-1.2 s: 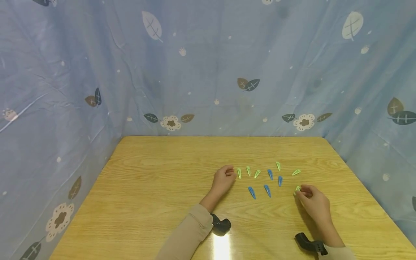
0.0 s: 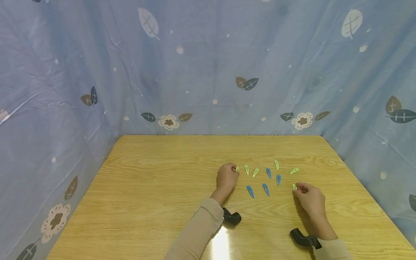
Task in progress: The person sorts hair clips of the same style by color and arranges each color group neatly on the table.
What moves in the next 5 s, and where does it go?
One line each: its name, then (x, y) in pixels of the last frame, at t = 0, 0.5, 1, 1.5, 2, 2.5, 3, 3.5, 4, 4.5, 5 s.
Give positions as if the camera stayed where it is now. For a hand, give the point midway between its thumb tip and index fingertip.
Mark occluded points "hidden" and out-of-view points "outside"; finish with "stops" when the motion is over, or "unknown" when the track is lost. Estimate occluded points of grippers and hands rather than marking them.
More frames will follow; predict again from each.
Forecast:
light green snap hair clip: (237, 170) (237, 169) (229, 169) (208, 165) (197, 165) stops
light green snap hair clip: (294, 187) (295, 187) (294, 187) (295, 187) (294, 187) (294, 187) (295, 187) (293, 185) (270, 176) (237, 167) (211, 165)
left hand: (239, 171) (237, 170) (231, 169) (209, 165) (198, 164) stops
right hand: (298, 190) (298, 190) (298, 190) (298, 190) (298, 190) (298, 189) (298, 189) (297, 187) (273, 176) (239, 167) (213, 165)

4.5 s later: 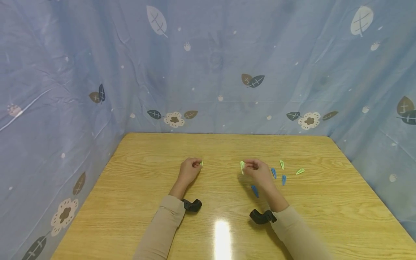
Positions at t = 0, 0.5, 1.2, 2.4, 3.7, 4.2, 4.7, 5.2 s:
light green snap hair clip: (242, 167) (217, 164) (205, 164) stops
right hand: (245, 167) (219, 164) (207, 163) (208, 163) (272, 163) (302, 167) (307, 171) (305, 171)

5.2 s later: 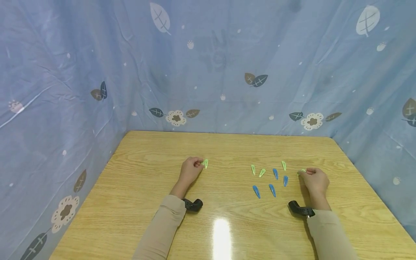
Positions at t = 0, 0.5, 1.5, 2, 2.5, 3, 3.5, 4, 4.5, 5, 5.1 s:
light green snap hair clip: (304, 170) (305, 170) (278, 160) (249, 160) (226, 161) (214, 162) (211, 162) stops
right hand: (307, 172) (308, 172) (282, 159) (251, 158) (228, 160) (216, 162) (213, 162) (212, 162) (214, 161) (223, 161) (227, 161)

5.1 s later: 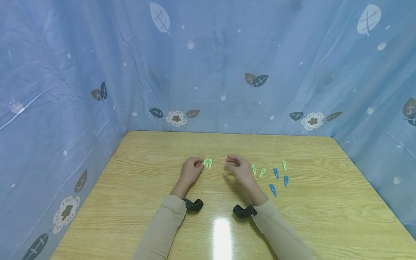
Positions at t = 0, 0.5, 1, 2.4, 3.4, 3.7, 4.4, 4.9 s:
light green snap hair clip: (284, 165) (284, 165) hidden (286, 163) (284, 164) (278, 161) (253, 161) (233, 162)
right hand: (228, 161) (256, 161) (283, 161) (288, 163) (287, 162) (281, 159) (255, 159) (235, 161)

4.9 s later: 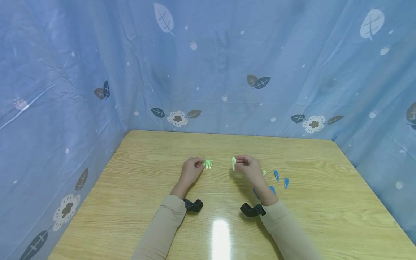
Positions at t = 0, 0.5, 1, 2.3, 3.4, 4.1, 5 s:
light green snap hair clip: (234, 163) (220, 164) (214, 165) stops
right hand: (236, 162) (222, 163) (216, 164) (217, 163) (258, 171) (268, 175) (268, 173)

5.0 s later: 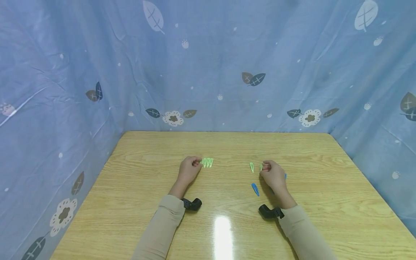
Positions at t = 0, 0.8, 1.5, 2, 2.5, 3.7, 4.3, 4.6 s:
light green snap hair clip: (261, 168) (257, 161) (235, 163) (217, 163) stops
right hand: (266, 169) (259, 160) (237, 162) (219, 162) (217, 162) (218, 161) (235, 161) (249, 162)

